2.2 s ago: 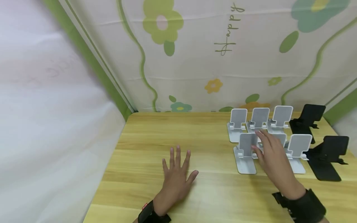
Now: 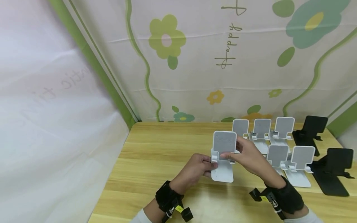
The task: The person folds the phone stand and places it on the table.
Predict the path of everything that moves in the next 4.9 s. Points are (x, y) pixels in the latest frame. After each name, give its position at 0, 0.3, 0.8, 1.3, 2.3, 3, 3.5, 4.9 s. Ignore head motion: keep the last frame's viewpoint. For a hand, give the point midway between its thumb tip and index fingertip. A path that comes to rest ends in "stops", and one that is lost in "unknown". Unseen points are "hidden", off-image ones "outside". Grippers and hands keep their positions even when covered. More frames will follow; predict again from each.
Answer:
white folding phone stand: (223, 157) (223, 159) (221, 157) (214, 157) (206, 148) (209, 153) stops
left hand: (220, 167) (220, 168) (218, 164) (212, 160) (203, 150) (206, 154) (205, 150) (212, 159)
right hand: (223, 149) (223, 148) (223, 141) (219, 145) (209, 158) (216, 149) (216, 149) (214, 156)

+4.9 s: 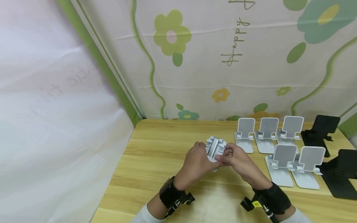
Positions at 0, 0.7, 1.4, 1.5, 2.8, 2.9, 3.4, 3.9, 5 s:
white folding phone stand: (215, 150) (161, 131) (145, 133) (146, 133) (144, 137) stops
white folding phone stand: (282, 165) (282, 165) (280, 166) (278, 165) (255, 154) (251, 153) (234, 155) (230, 151) (229, 151)
left hand: (216, 158) (162, 140) (145, 139) (145, 140) (206, 139) (216, 145) (223, 159) stops
right hand: (219, 155) (265, 145) (280, 149) (280, 149) (264, 141) (258, 140) (239, 142) (233, 136) (230, 142)

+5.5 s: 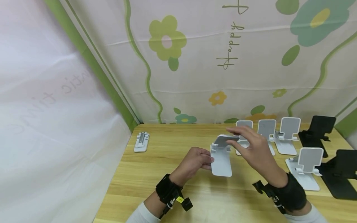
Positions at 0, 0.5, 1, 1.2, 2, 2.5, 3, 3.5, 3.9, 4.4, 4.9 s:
white folding phone stand: (222, 155) (219, 157) (213, 148) (212, 148) (217, 152) (217, 152) (217, 155) (216, 151) (215, 150) (181, 138) (159, 136)
left hand: (216, 160) (213, 158) (208, 150) (208, 150) (210, 153) (211, 151) (212, 153) (218, 154) (217, 156) (181, 144) (160, 145)
right hand: (228, 139) (224, 147) (216, 156) (215, 158) (224, 148) (225, 149) (225, 152) (223, 151) (222, 152) (262, 147) (309, 152)

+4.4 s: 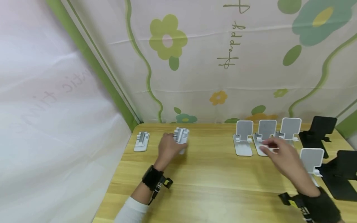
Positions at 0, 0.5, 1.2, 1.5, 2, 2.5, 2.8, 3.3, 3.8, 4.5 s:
white folding phone stand: (181, 138) (159, 136) (158, 138) (159, 138) (158, 137) (155, 141) stops
white folding phone stand: (311, 164) (303, 170) (304, 169) (304, 169) (305, 170) (273, 159) (236, 155) (227, 158) (226, 155) (228, 158)
left hand: (181, 143) (160, 144) (158, 146) (158, 146) (158, 145) (189, 140) (218, 153) (217, 160) (219, 160) (221, 162)
right hand: (262, 147) (310, 153) (313, 156) (311, 155) (311, 153) (283, 144) (252, 144) (237, 144) (228, 147) (228, 144)

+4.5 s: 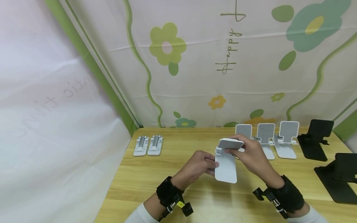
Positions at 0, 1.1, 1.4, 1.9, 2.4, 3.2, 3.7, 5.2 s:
white folding phone stand: (226, 160) (214, 154) (213, 149) (212, 148) (215, 151) (215, 153) (217, 151) (175, 139)
left hand: (220, 165) (210, 155) (209, 150) (207, 149) (209, 151) (209, 153) (218, 154) (176, 149)
right hand: (227, 147) (219, 157) (216, 161) (224, 144) (222, 150) (220, 154) (223, 155) (261, 147)

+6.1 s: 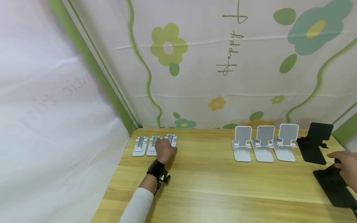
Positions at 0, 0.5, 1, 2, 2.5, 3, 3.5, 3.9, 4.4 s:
black folding phone stand: (336, 183) hidden hidden (233, 158) (231, 154) (231, 153) (232, 157) (227, 157) (222, 158)
left hand: (172, 151) (174, 151) (181, 141) (222, 158) (224, 161) (224, 162) (225, 164) (221, 162) (217, 159)

